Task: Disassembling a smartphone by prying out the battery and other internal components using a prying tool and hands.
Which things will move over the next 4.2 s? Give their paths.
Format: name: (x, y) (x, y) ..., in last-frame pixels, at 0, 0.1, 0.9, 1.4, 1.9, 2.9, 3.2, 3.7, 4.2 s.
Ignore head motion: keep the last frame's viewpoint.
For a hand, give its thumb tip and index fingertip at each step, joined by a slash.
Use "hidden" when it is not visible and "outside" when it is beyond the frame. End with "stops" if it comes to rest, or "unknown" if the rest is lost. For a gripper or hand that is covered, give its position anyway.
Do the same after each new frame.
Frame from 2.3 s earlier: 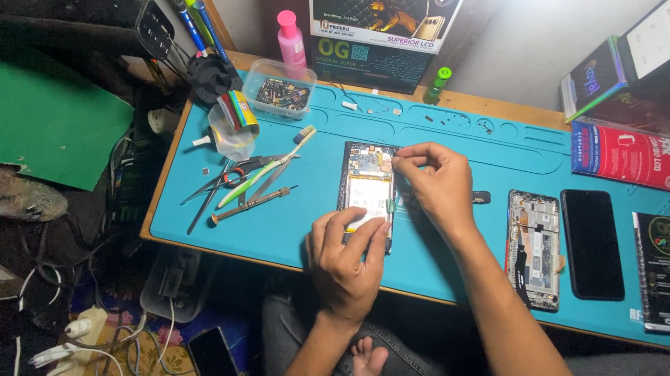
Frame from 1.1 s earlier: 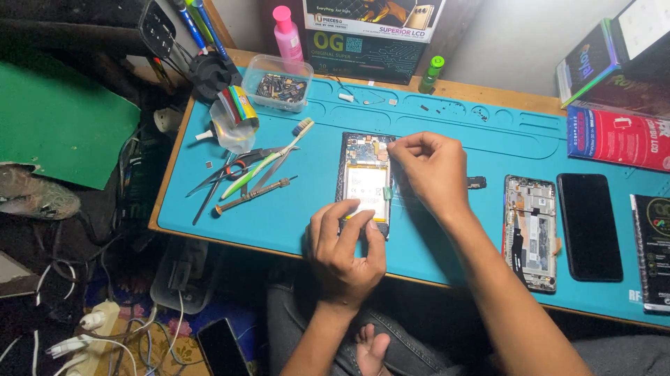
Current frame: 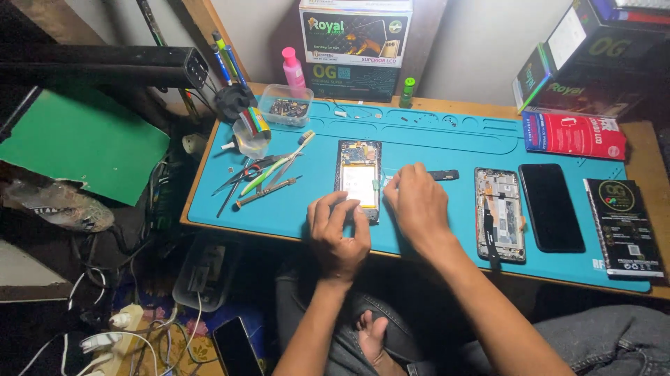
black flat flex cable: (489, 234) (489, 234) (489, 234) (489, 234) (489, 234) (502, 233) (506, 207) (499, 217) (499, 217)
thin antenna wire: hidden hidden hidden (430, 211) (453, 209) (445, 214) (447, 210) (450, 210) hidden
left hand: (355, 208)/(359, 205) (353, 209)/(359, 207) (356, 230)/(358, 224) (439, 230)/(443, 229) (447, 232)/(448, 238) (438, 232)/(437, 239) (440, 234)/(439, 239) (446, 230)/(446, 238) (493, 227)/(492, 232)
right hand: (398, 182)/(403, 186) (404, 191)/(412, 195) (414, 202)/(412, 203) (450, 251)/(445, 254) (500, 242)/(494, 235) (530, 244)/(528, 239) (521, 228)/(521, 229) (534, 234)/(528, 233) (565, 232)/(557, 231)

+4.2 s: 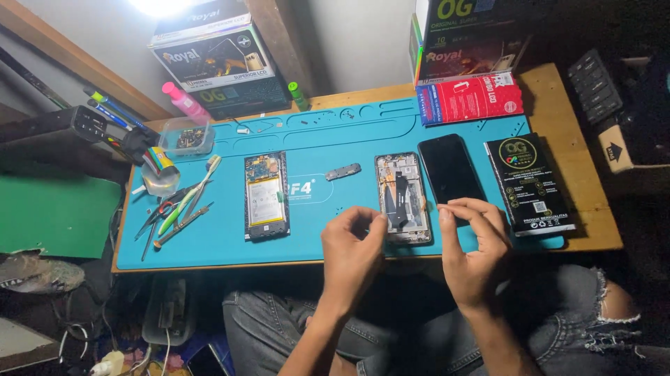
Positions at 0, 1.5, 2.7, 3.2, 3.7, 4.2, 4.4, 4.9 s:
left hand: (383, 217)/(385, 222) (363, 223)/(359, 222) (337, 231)/(338, 224) (324, 203)/(325, 191) (345, 241)/(325, 215) (357, 240)/(342, 211) (348, 235)/(341, 209) (328, 211)/(330, 209)

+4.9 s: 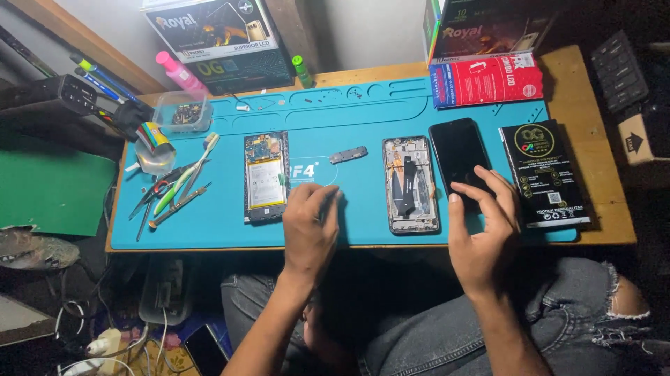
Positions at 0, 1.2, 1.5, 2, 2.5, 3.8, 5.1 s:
silver phone mid-frame: (410, 185) (410, 185) (410, 185) (410, 185) (410, 185) (364, 210) (314, 215)
black flat flex cable: (407, 187) (407, 187) (407, 187) (407, 187) (407, 187) (362, 213) (313, 216)
small black speaker module: (349, 155) (349, 155) (349, 155) (360, 158) (420, 187) (374, 220) (332, 220)
flat black OG screen box: (544, 173) (544, 173) (544, 173) (544, 173) (544, 173) (551, 174) (419, 283)
left hand: (337, 194)/(339, 192) (419, 198)/(426, 199) (405, 186)/(410, 188) (355, 169)/(355, 164) (391, 193)/(392, 187) (344, 213)/(351, 213) (302, 238)/(302, 237)
right hand: (455, 195)/(452, 188) (461, 192)/(459, 184) (463, 191)/(461, 183) (459, 191)/(457, 183) (457, 193)/(456, 185) (447, 169)/(500, 134) (396, 316)/(409, 247)

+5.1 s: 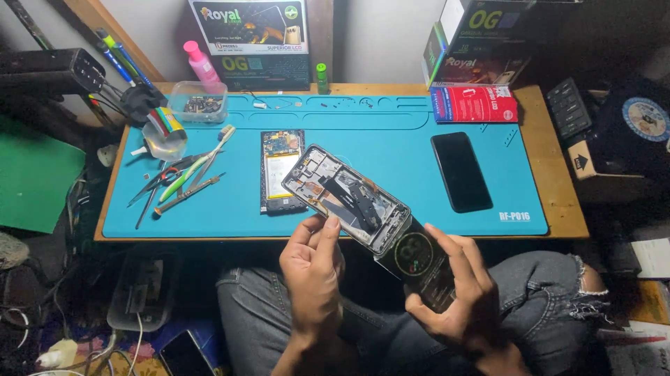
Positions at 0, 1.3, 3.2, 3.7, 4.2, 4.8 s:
flat black OG screen box: (427, 267) (405, 250) (634, 242) (608, 224) (620, 232) (640, 246)
left hand: (333, 220)/(331, 221) (367, 245)/(374, 227) unknown
right hand: (416, 292)/(429, 229) (388, 267)/(416, 211) (623, 242)/(663, 243) (601, 239)/(636, 219) (613, 236)/(619, 215) (590, 158)/(595, 141)

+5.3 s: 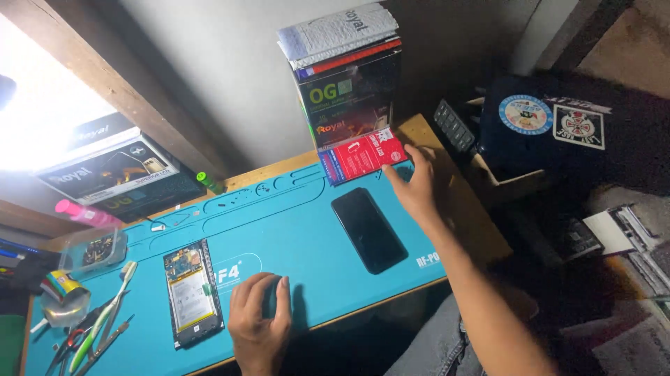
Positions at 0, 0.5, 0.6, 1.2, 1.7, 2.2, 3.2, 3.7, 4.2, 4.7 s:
red and blue LCD pouch: (362, 157) (363, 155) (362, 152) (355, 161) (363, 167) (362, 348) outside outside outside (314, 343)
opened phone with round green battery sticker: hidden hidden hidden hidden hidden hidden outside (251, 365) (217, 357) (222, 359)
left hand: (282, 280)/(278, 280) (283, 274)/(280, 275) (283, 273)/(280, 274) (283, 276)/(281, 276) (283, 275)/(282, 276) (276, 303)/(288, 300) (206, 361)/outside outside/(237, 347) (188, 363)/(185, 328) (189, 364)/(186, 332)
right hand: (387, 165)/(405, 146) (393, 156)/(404, 144) (392, 155)/(402, 142) (357, 181)/(367, 159) (354, 185)/(406, 139) (358, 285)/(312, 286) (298, 361)/outside (299, 354)/outside (322, 357)/outside (302, 305)/(306, 296)

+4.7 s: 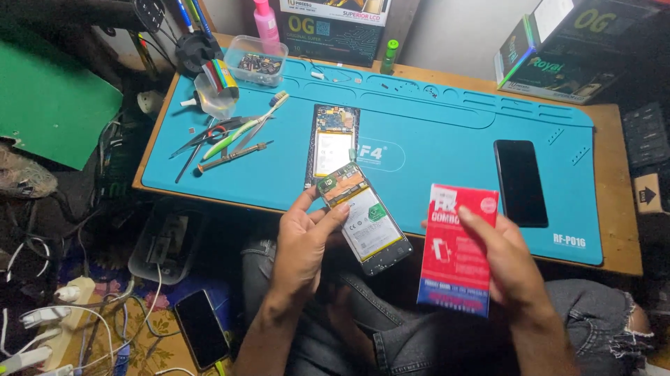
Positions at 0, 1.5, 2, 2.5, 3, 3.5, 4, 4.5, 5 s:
red and blue LCD pouch: (457, 250) (436, 136) stops
opened phone with round green battery sticker: (363, 219) (442, 174) (442, 174) (443, 175) (443, 178) (465, 181) (476, 191) (479, 191) (479, 202)
left hand: (346, 206)/(327, 180) (430, 187)/(423, 159) (431, 187)/(426, 159) (432, 188)/(425, 161) (430, 188)/(427, 162) (448, 192)/(449, 172) (474, 149)/(486, 134) (469, 145)/(480, 138) (458, 160)/(469, 151)
right hand: (459, 213)/(448, 209) (453, 190)/(457, 166) (453, 189)/(458, 166) (454, 190)/(458, 167) (460, 189)/(458, 168) (487, 179)/(473, 158) (495, 184)/(476, 158) (498, 180)/(470, 161) (495, 187)/(461, 171)

